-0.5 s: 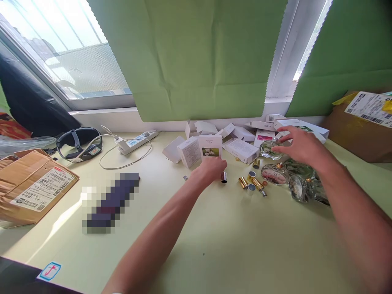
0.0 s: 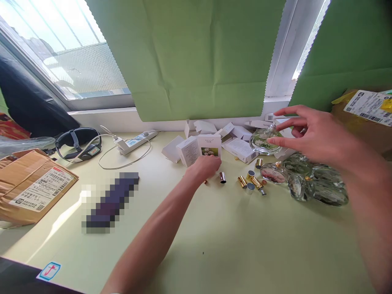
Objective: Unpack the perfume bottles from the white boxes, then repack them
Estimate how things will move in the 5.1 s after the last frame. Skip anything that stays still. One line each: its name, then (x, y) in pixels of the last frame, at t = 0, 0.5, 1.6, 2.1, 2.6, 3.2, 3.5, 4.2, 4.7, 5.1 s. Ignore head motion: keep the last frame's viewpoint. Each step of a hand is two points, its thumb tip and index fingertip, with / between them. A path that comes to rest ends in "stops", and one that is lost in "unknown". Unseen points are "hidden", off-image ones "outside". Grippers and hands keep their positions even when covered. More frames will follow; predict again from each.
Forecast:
clear oval glass perfume bottle: (265, 141) (230, 194) (236, 192) stops
small gold spray nozzle: (206, 182) (197, 190) stops
left hand: (208, 172)/(215, 171) (210, 173)/(214, 172) (237, 183)/(239, 185) (245, 177)/(240, 180) (245, 179)/(237, 184) (245, 180)/(229, 185) (241, 178)/(230, 185) (237, 178)/(231, 186) (232, 178)/(232, 186) (231, 179)/(232, 187)
right hand: (267, 141)/(273, 117) (235, 196)/(232, 172) (240, 195)/(243, 181) stops

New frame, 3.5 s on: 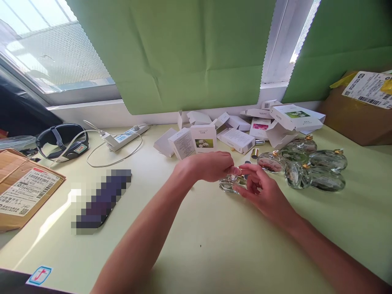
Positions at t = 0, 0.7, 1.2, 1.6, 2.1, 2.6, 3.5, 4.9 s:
white perfume box with green picture: (204, 139) (204, 139) (204, 139) (204, 139) (204, 139) (204, 139) (209, 143) (206, 148)
left hand: (237, 170)/(226, 177) (233, 170)/(227, 178) (227, 170)/(228, 178) (227, 171)/(228, 179) (225, 172)/(228, 179) (236, 169)/(229, 173) (215, 138)/(208, 142) (197, 144)/(212, 136)
right hand: (237, 186)/(239, 169) (236, 186)/(238, 170) (236, 187)/(239, 170) (236, 186)/(239, 170) (237, 186)/(238, 170) (236, 186)/(238, 170) (237, 190)/(227, 174) (257, 152)/(255, 144)

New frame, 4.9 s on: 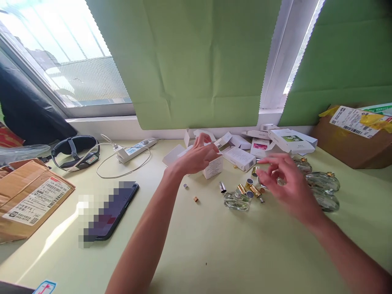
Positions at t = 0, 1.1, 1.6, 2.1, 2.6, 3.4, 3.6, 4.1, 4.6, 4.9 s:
plain white cardboard box liner: (240, 142) (238, 142) (241, 141) (243, 129) (249, 147) (245, 145) (239, 147) (244, 151) (237, 148) (236, 148)
left hand: (204, 161)/(218, 155) (206, 164)/(222, 152) (206, 163)/(222, 152) (207, 159)/(219, 149) (213, 158)/(221, 155) (236, 150)/(230, 127) (239, 146)/(223, 116) (241, 158)/(233, 116) (241, 166)/(233, 115) (235, 149)/(231, 114)
right hand: (258, 172)/(256, 164) (230, 141)/(231, 136) (234, 145)/(235, 140) (245, 111)/(247, 106) (270, 145)/(272, 125) (258, 148)/(250, 130) (247, 158)/(239, 135) (256, 150)/(237, 137) (248, 156)/(235, 134) (249, 147)/(238, 132)

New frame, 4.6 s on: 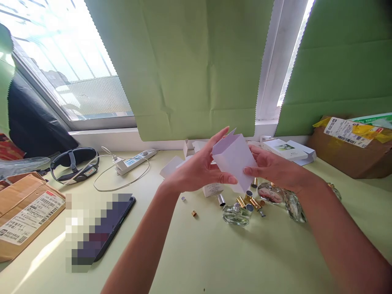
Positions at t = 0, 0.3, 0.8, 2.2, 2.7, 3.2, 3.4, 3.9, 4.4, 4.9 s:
plain white cardboard box liner: (235, 161) (233, 160) (234, 167) (241, 147) (241, 144) (225, 153) (229, 150) (220, 161) (213, 165) (212, 164)
left hand: (238, 180)/(229, 130) (232, 162)/(227, 128) (236, 160)/(232, 127) (215, 146)/(213, 154) (209, 175)/(226, 173) (211, 178)/(230, 174) (207, 180)/(227, 169) (214, 182)/(220, 173) (212, 183)/(214, 179) (215, 175)/(217, 171)
right hand: (245, 169)/(232, 146) (246, 159)/(235, 144) (243, 163)/(231, 148) (250, 152)/(240, 141) (252, 149)/(241, 137) (233, 157)/(222, 146) (236, 157)/(224, 148) (230, 167)/(226, 166) (222, 171)/(215, 159) (223, 167)/(217, 158)

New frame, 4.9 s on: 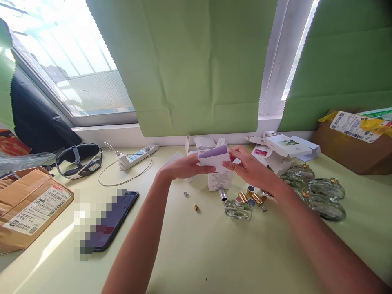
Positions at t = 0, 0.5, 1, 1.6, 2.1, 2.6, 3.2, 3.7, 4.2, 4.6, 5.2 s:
white perfume box with green picture: (220, 180) (220, 179) (220, 177) (222, 175) (224, 173) (224, 175) (223, 175) (225, 178) (227, 175) (226, 174) (220, 160)
plain white cardboard box liner: (214, 158) (217, 158) (218, 157) (221, 159) (225, 163) (225, 166) (223, 165) (225, 165) (227, 162) (225, 161) hidden
left hand: (217, 170)/(219, 166) (217, 169)/(222, 164) (218, 164)/(216, 165) (218, 163)/(222, 159) (218, 167)/(231, 155) (223, 168)/(231, 161) (224, 171)/(232, 163) (225, 168)/(233, 160) (227, 166)/(234, 156) (224, 165)/(230, 155) (209, 143)/(212, 149)
right hand: (225, 162)/(218, 153) (225, 162)/(222, 157) (226, 161)/(225, 163) (228, 161)/(225, 160) (232, 160)/(229, 162) (230, 161)/(229, 163) (229, 162)/(227, 166) (231, 161)/(229, 164) (233, 157)/(230, 158) (230, 158)/(229, 151) (230, 174)/(223, 150)

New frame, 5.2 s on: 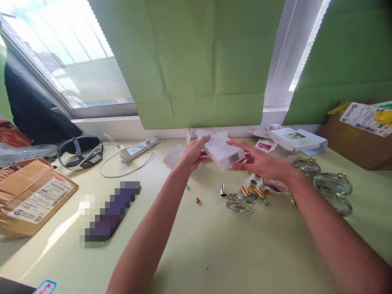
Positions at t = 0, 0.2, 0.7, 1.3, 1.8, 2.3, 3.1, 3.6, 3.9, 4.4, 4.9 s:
white perfume box with green picture: (223, 152) (226, 150) (233, 148) (236, 152) (238, 152) (238, 153) (239, 153) (243, 155) (243, 156) (241, 150) (236, 153)
left hand: (211, 135)/(214, 141) (213, 134)/(215, 138) (233, 147)/(228, 144) (235, 148)/(229, 144) (239, 148)/(230, 148) (237, 148)/(231, 147) (241, 153)/(239, 142) (246, 155)/(245, 140) (246, 154)/(245, 139) (236, 139)/(237, 137) (235, 139)/(227, 153)
right hand: (233, 166)/(227, 142) (236, 159)/(229, 144) (244, 143)/(240, 151) (243, 154)/(242, 156) (245, 146)/(233, 137) (243, 146)/(234, 137) (248, 155)/(235, 138) (250, 158)/(242, 149) (251, 160)/(243, 148) (254, 152)/(241, 126) (253, 159)/(240, 130)

